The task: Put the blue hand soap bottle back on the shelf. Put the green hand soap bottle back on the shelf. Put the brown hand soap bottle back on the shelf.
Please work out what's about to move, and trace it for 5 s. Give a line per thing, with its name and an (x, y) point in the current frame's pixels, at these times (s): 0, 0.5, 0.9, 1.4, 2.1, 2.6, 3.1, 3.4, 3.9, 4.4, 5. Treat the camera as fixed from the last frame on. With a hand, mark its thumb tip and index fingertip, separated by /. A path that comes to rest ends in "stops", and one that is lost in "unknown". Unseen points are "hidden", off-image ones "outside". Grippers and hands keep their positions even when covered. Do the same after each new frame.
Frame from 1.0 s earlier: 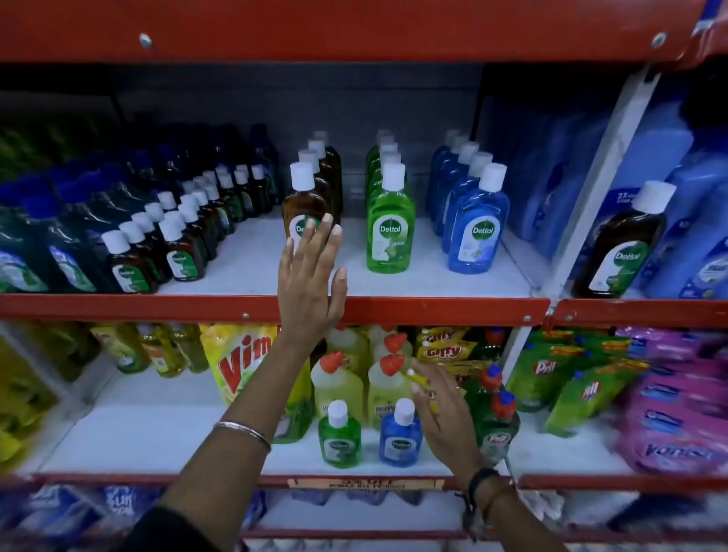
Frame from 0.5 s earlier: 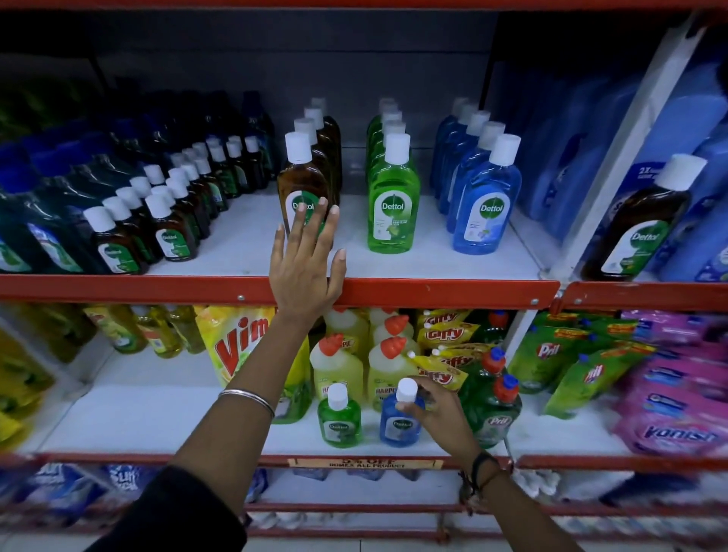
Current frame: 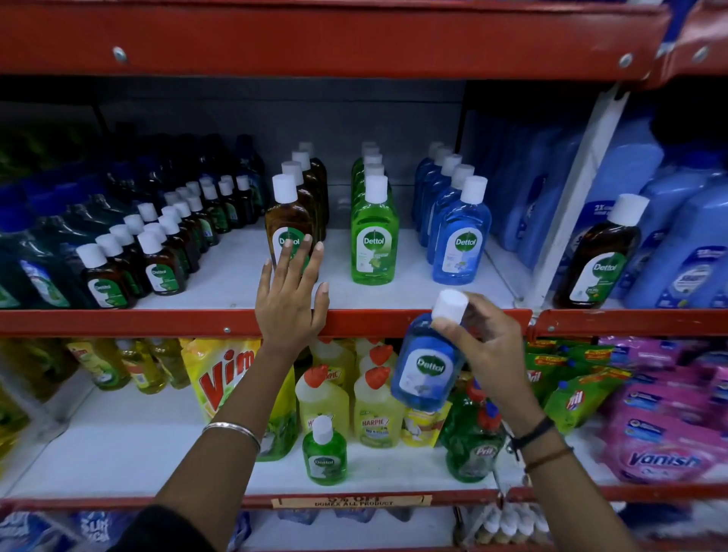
blue Dettol bottle with white cap: (431, 356) (480, 250) (467, 255) stops
green Dettol bottle with white cap: (324, 453) (324, 453) (324, 453) (324, 453) (330, 426) (385, 243) (369, 254) stops
brown Dettol bottle with white cap: (602, 257) (602, 257) (602, 257) (602, 257) (602, 257) (602, 257) (602, 257) (602, 257) (596, 260) (603, 244) (312, 241)
left hand: (323, 279)/(316, 242) (321, 280)/(315, 243) (321, 280)/(314, 243) (302, 291)/(297, 254) (303, 292)/(299, 255) (303, 294)/(299, 256) (302, 292)/(299, 255) (303, 292)/(299, 256) (301, 292)/(294, 261) (301, 293)/(293, 260) (249, 289)/(243, 253)
right hand: (437, 319)/(441, 295) (489, 203)/(496, 193) (468, 213)/(480, 199) (380, 363)/(382, 344) (329, 417)/(335, 389) (397, 196)/(409, 181) (365, 218)/(374, 197) (399, 224)/(412, 202) (623, 213)/(642, 198) (600, 207)/(644, 188) (300, 187)/(330, 164)

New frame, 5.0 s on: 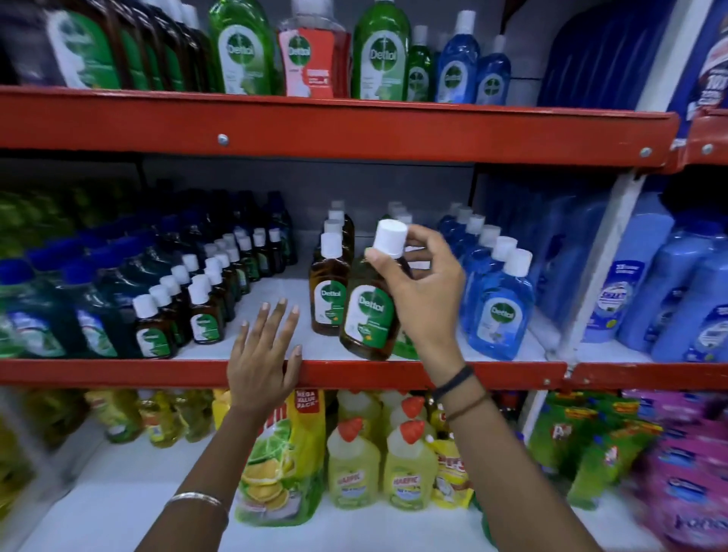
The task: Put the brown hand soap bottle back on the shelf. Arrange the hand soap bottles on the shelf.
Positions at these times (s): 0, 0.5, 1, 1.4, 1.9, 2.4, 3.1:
brown Dettol bottle with white cap: (373, 297) (331, 308) stops
left hand: (296, 339)/(291, 304) (297, 341)/(295, 305) (298, 317)/(308, 291) (298, 316)/(306, 293) (399, 295)/(382, 274) (399, 306)/(395, 281) (506, 285)/(485, 274)
right hand: (371, 249)/(398, 230) (317, 272)/(337, 253) (352, 306)/(346, 296) (352, 302)/(346, 294) (442, 315)/(447, 292) (474, 300)/(443, 285) (561, 317)/(537, 295)

